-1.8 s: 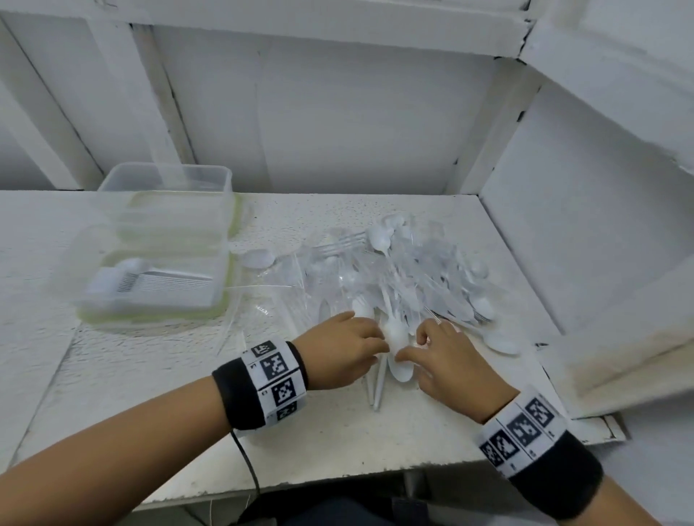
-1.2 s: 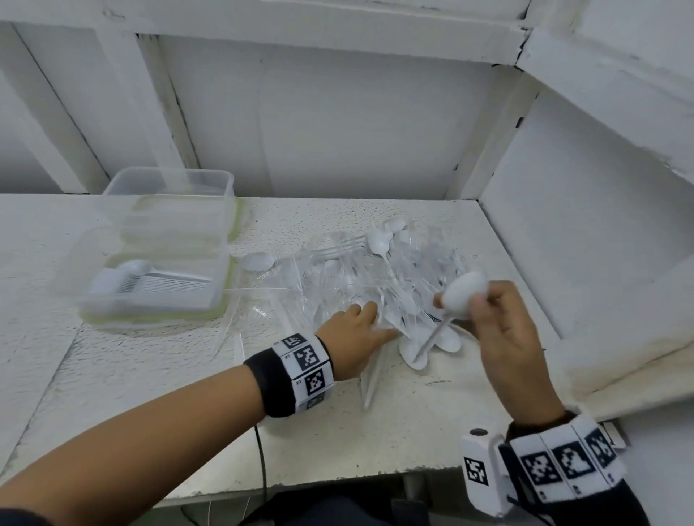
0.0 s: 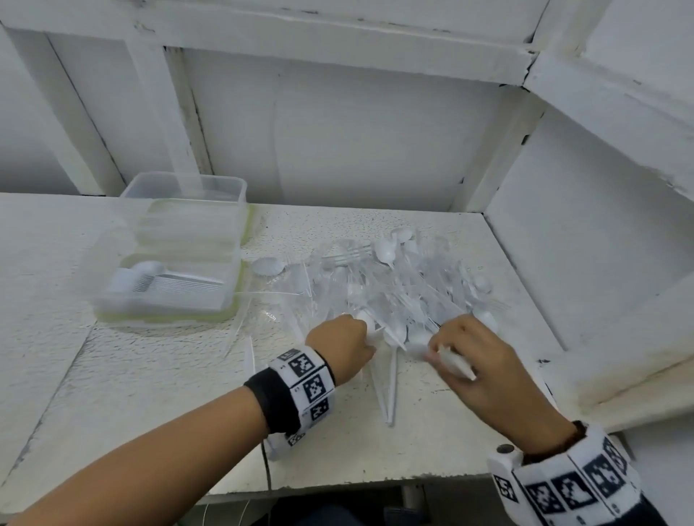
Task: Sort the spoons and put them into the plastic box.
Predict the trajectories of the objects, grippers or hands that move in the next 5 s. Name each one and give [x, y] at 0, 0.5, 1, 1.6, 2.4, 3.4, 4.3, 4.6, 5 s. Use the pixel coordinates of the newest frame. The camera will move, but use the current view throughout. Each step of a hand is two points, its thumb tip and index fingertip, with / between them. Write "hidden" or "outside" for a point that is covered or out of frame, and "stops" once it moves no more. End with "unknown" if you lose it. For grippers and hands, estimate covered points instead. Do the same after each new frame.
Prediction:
bunch of white plastic spoons: [447, 357] [505, 319] [418, 328] [396, 373] [474, 342] [345, 285] [328, 284] [350, 285] [354, 288]
small bunch of white plastic spoons: [367, 328] [373, 331] [304, 298] [343, 304] [397, 341] [269, 305] [280, 308] [282, 307] [279, 319]
left hand: [374, 338]/[356, 343] [362, 341]/[349, 347] [304, 311]/[308, 305] [343, 313]/[345, 323] [390, 351]/[378, 343] [292, 310]/[296, 313] [290, 313]/[298, 304] [294, 312]/[297, 299] [295, 294]/[305, 311]
right hand: [426, 357]/[430, 356] [511, 290]/[494, 301] [393, 331]/[391, 316] [400, 379]/[414, 394] [455, 345]/[452, 362] [316, 282]/[316, 280] [304, 278]/[296, 290] [318, 286]/[326, 276] [322, 285]/[325, 276]

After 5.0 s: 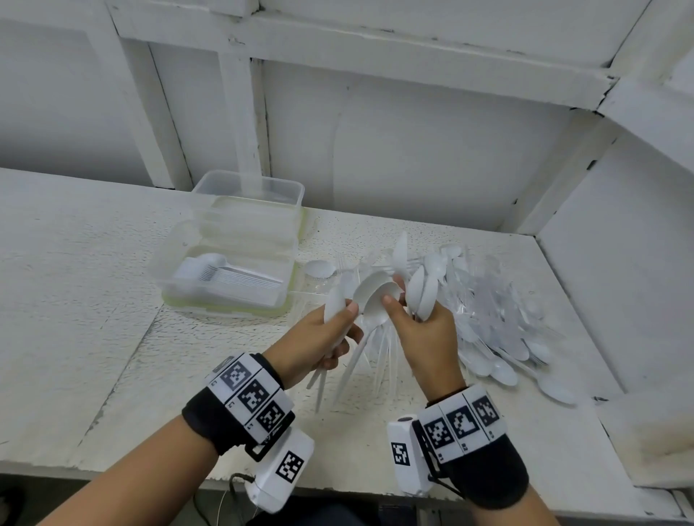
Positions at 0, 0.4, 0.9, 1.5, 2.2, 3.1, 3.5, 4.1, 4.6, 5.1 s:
bunch of white plastic spoons: [416, 299] [436, 299] [396, 307] [389, 303] [367, 299] [352, 282] [340, 271] [329, 275] [297, 243] [271, 236]
small bunch of white plastic spoons: [340, 321] [319, 321] hidden hidden hidden hidden hidden hidden hidden hidden
left hand: [358, 299]/[365, 316] [337, 281]/[345, 300] [363, 302]/[372, 305] [369, 312]/[388, 330] [365, 297]/[375, 304] [358, 297]/[367, 300] [350, 295]/[356, 299] [342, 288]/[342, 301] [313, 251]/[322, 260] [209, 240]/[209, 247]
right hand: [384, 293]/[390, 285] [408, 290]/[424, 321] [381, 295]/[398, 323] [383, 285]/[402, 311] [364, 285]/[355, 279] [348, 261]/[348, 274] [338, 264]/[332, 263] [336, 263]/[321, 251] [323, 264]/[314, 240] [294, 247]/[285, 233]

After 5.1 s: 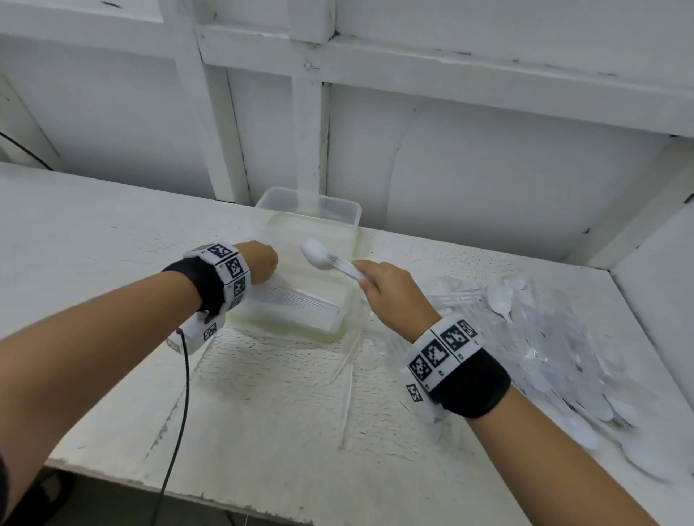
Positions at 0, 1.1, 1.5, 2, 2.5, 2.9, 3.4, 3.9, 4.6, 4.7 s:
bunch of white plastic spoons: [336, 262] [304, 268] [301, 268] [284, 279] [283, 286] [283, 286] hidden hidden hidden hidden
small bunch of white plastic spoons: hidden hidden hidden hidden hidden hidden hidden hidden [485, 289] [475, 273]
left hand: [270, 259]/[269, 265] [273, 281]/[264, 280] [268, 274]/[267, 277] [266, 270]/[269, 273] [234, 255]/[236, 251] [233, 253]/[235, 251] [316, 237]/[320, 235] [477, 283]/[476, 276] [481, 265]/[473, 266] [466, 245]/[460, 247]
right hand: [359, 276]/[349, 259] [336, 267]/[330, 272] [332, 266]/[321, 269] [303, 279]/[292, 275] [308, 287]/[297, 282] [308, 281]/[300, 275] [389, 271]/[380, 267] [534, 324]/[522, 321] [541, 296]/[526, 295] [530, 281]/[515, 281]

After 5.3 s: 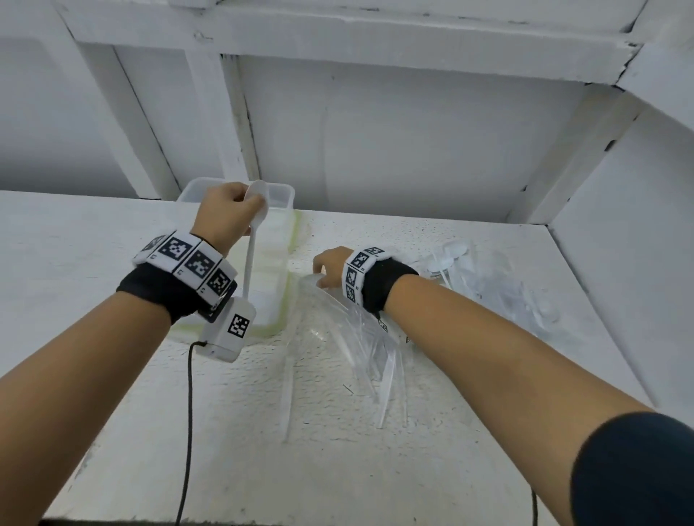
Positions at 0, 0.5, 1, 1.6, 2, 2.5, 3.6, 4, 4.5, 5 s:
bunch of white plastic spoons: [314, 281] [320, 276] [406, 191] [445, 244] [441, 228] [523, 202] [480, 209] [434, 261] [440, 235] [500, 208]
small bunch of white plastic spoons: [253, 232] [268, 234] [310, 202] [406, 252] [403, 239] [429, 257] [409, 244] [386, 190] [401, 221] [423, 272]
left hand: [257, 194]/[257, 210] [272, 199]/[277, 201] [316, 202]/[322, 208] [395, 253]/[392, 260] [399, 238]/[396, 246] [424, 262]/[417, 262] [408, 250]/[399, 248] [387, 195]/[387, 205] [394, 228]/[393, 232] [414, 277]/[407, 279]
right hand: [318, 280]/[319, 270] [316, 275]/[318, 268] [420, 164]/[414, 160] [448, 257]/[455, 257] [443, 242]/[447, 243] [510, 184]/[518, 192] [465, 205]/[463, 216] [438, 280]/[455, 272] [434, 255]/[443, 255] [480, 198]/[479, 201]

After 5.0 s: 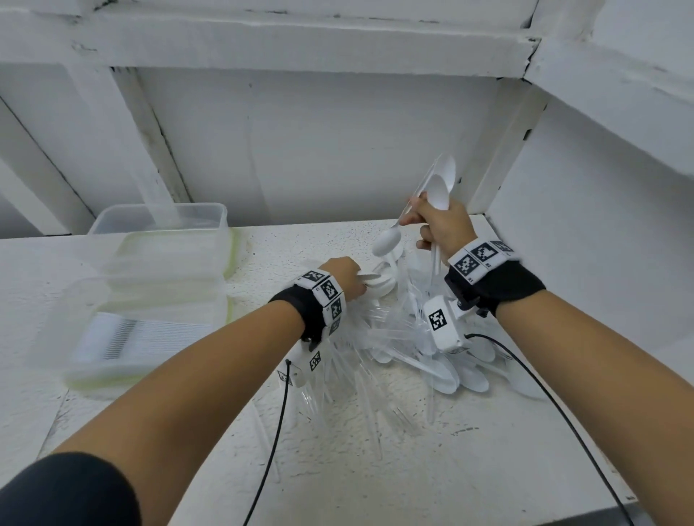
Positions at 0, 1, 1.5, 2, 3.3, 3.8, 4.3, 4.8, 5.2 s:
bunch of white plastic spoons: [432, 206] [418, 234] [416, 233] [414, 227] [323, 283] [314, 277] [280, 300] [298, 322] [314, 306]
small bunch of white plastic spoons: [369, 278] [375, 290] [365, 270] [332, 222] [275, 327] [269, 352] [275, 378] [262, 351] [252, 346]
left hand: [361, 284]/[355, 287] [358, 298]/[350, 295] [357, 275]/[354, 281] [329, 232]/[329, 226] [271, 327]/[284, 322] [265, 294]/[294, 315] [281, 346]/[290, 339] [270, 289]/[269, 307] [250, 297]/[247, 299]
right hand: [412, 198]/[411, 202] [406, 245]/[402, 238] [403, 236]/[399, 235] [398, 227]/[398, 232] [304, 288]/[310, 300] [292, 285]/[298, 284] [264, 301]/[276, 313] [279, 316]/[281, 334] [308, 296]/[294, 316]

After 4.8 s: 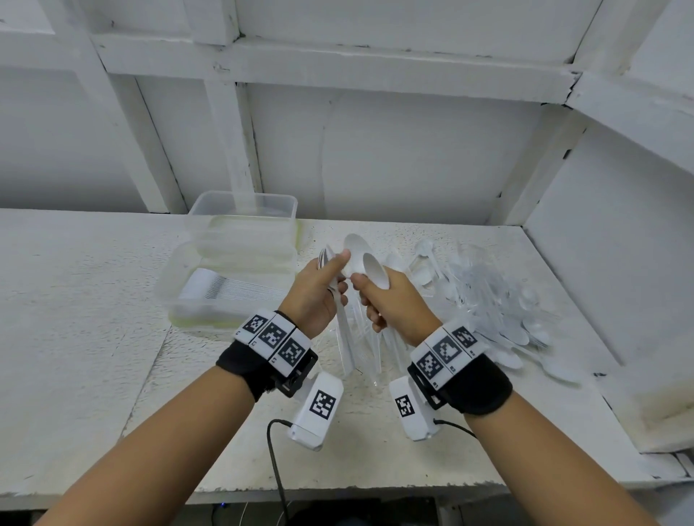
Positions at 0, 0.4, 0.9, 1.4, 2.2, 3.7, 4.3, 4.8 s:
bunch of white plastic spoons: [369, 278] [382, 266] [366, 296] [369, 285] [321, 300] [231, 261] [230, 277] [230, 274]
small bunch of white plastic spoons: [337, 299] [327, 297] [328, 292] [320, 297] hidden hidden hidden hidden
left hand: [348, 251]/[346, 265] [329, 258]/[327, 258] [329, 262]/[334, 263] [322, 247]/[323, 261] [314, 253]/[318, 254] [199, 267]/[210, 271] [176, 240]/[181, 235] [172, 253]/[174, 248]
right hand: [354, 271]/[355, 285] [378, 258]/[365, 274] [341, 272]/[333, 303] [359, 267]/[361, 274] [320, 281]/[333, 266] [256, 256]/[246, 251] [246, 272]/[241, 269] [241, 273]/[241, 269]

